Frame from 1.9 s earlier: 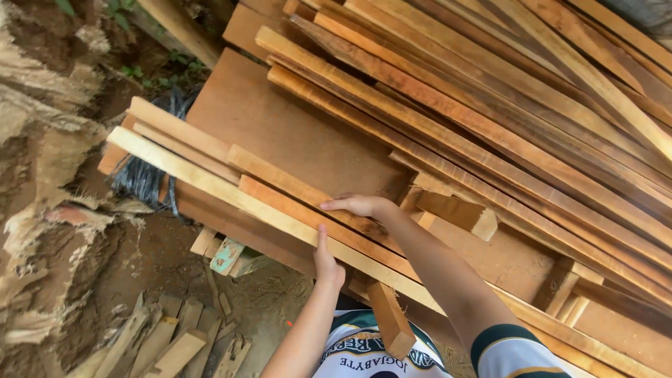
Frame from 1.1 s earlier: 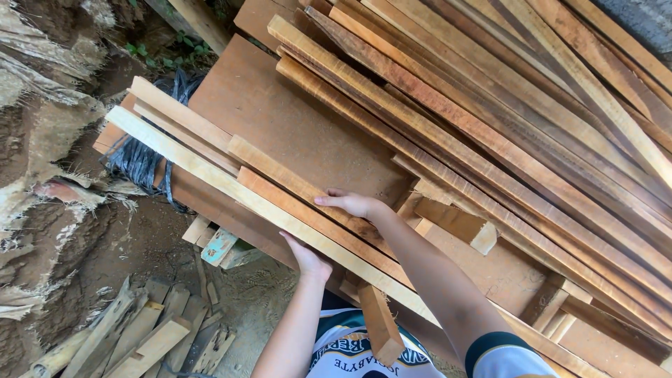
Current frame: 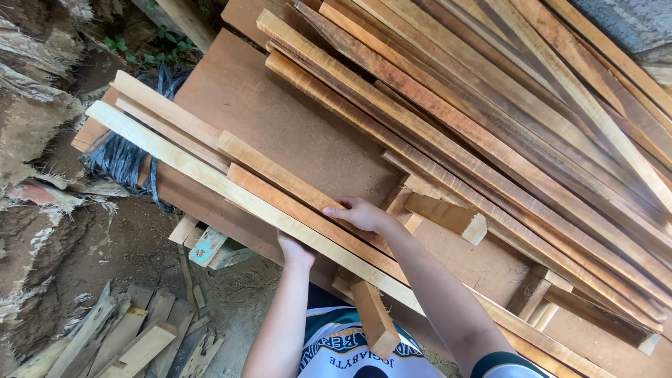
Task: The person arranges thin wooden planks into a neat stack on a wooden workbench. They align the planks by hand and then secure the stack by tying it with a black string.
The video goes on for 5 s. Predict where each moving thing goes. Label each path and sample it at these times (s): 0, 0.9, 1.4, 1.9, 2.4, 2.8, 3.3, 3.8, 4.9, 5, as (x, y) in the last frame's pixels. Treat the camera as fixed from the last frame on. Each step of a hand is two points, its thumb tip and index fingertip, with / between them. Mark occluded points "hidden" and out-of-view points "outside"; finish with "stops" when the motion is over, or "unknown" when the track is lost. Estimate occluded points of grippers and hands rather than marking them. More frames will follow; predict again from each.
stack of thin wooden planks: (368, 253) (367, 257) (369, 257) (364, 253) (361, 248) (362, 249) (362, 251) (364, 259) (458, 304) (462, 313)
left hand: (266, 224)/(292, 213) (306, 232)/(305, 225) (311, 231)/(303, 225) (312, 227)/(301, 223) (313, 225)/(303, 223) (311, 221)/(302, 221) (310, 218)/(302, 218) (280, 214)/(278, 213) (482, 317)/(493, 294) (471, 311)/(495, 293)
right hand: (328, 212)/(332, 211) (335, 215)/(337, 213) (327, 221)/(329, 215) (322, 214)/(326, 210) (309, 205)/(315, 203) (307, 200)/(311, 199) (322, 213)/(327, 206) (318, 244)/(330, 207) (452, 329)/(475, 291) (450, 333)/(475, 290)

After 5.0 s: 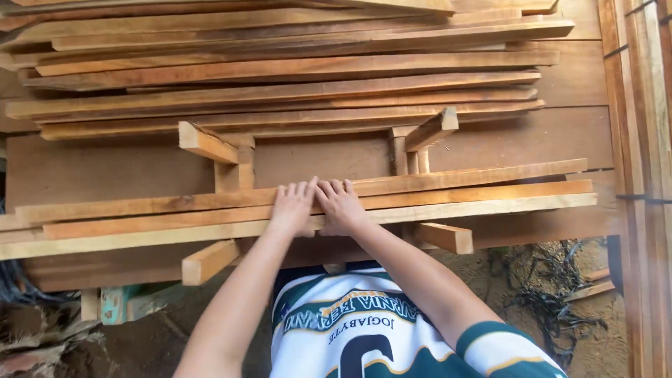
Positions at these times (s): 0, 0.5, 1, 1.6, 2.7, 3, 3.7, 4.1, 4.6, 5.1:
stack of thin wooden planks: (310, 211) (319, 214) (321, 205) (323, 204) (314, 213) stops
left hand: (305, 204)/(317, 176) (316, 238)/(312, 188) (339, 195)/(325, 181) (349, 210)/(345, 181) (305, 237)/(309, 189) (306, 238)/(310, 188) (309, 239)/(309, 188) (308, 238)/(307, 191) (319, 200)/(310, 190) (316, 197)/(309, 189)
right hand: (324, 234)/(316, 186) (326, 240)/(322, 188) (368, 230)/(367, 241) (380, 191)/(371, 198) (345, 235)/(338, 186) (323, 211)/(340, 188) (314, 188)/(342, 194) (312, 190)/(340, 195) (323, 202)/(330, 185) (321, 200)/(331, 186)

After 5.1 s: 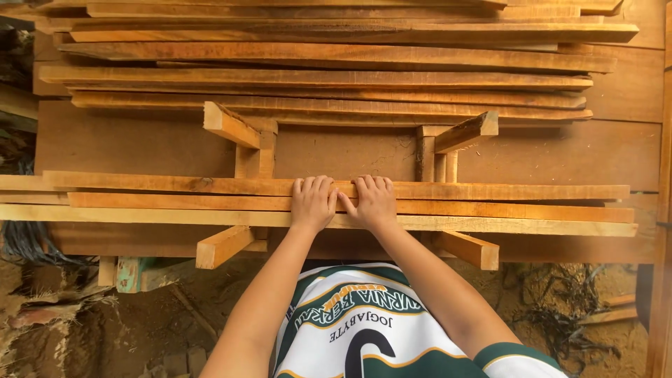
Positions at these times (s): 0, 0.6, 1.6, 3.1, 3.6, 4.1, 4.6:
stack of thin wooden planks: (334, 204) (328, 197) (319, 203) (331, 203) (325, 202) (291, 206) (280, 200)
left hand: (337, 191)/(331, 182) (321, 223)/(325, 177) (273, 192)/(280, 203) (287, 192)/(310, 194) (306, 244)/(308, 239) (134, 205)/(168, 215) (166, 196)/(192, 211)
right hand: (342, 196)/(355, 182) (343, 194)/(353, 187) (269, 194)/(286, 186) (317, 176)/(347, 186) (322, 183)/(335, 177) (175, 186)/(191, 177) (155, 197)/(196, 191)

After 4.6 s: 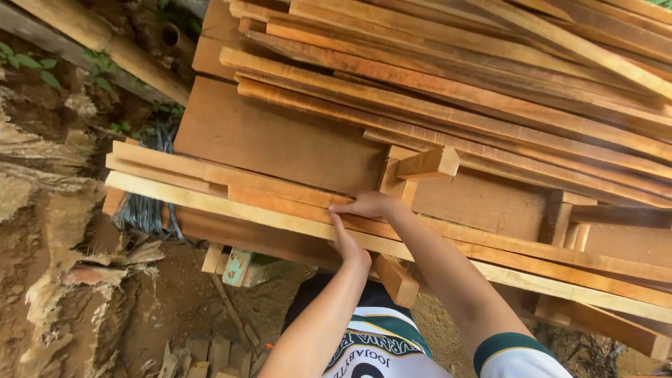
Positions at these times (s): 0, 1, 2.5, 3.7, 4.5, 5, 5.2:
stack of thin wooden planks: (383, 230) (355, 228) (406, 222) stops
black string: hidden hidden (377, 212) (350, 226) (375, 264) (345, 250) (357, 239)
left hand: (334, 211)/(334, 227) (282, 234)/(282, 241) (280, 232)/(282, 236) (331, 291)/(336, 283) (323, 297)/(328, 295) (339, 257)/(346, 263) (353, 253)/(359, 255)
right hand: (329, 211)/(345, 209) (310, 205)/(323, 192) (351, 175)/(352, 171) (363, 217)/(348, 210) (378, 225)/(371, 222) (353, 263)/(347, 252) (350, 253)/(359, 246)

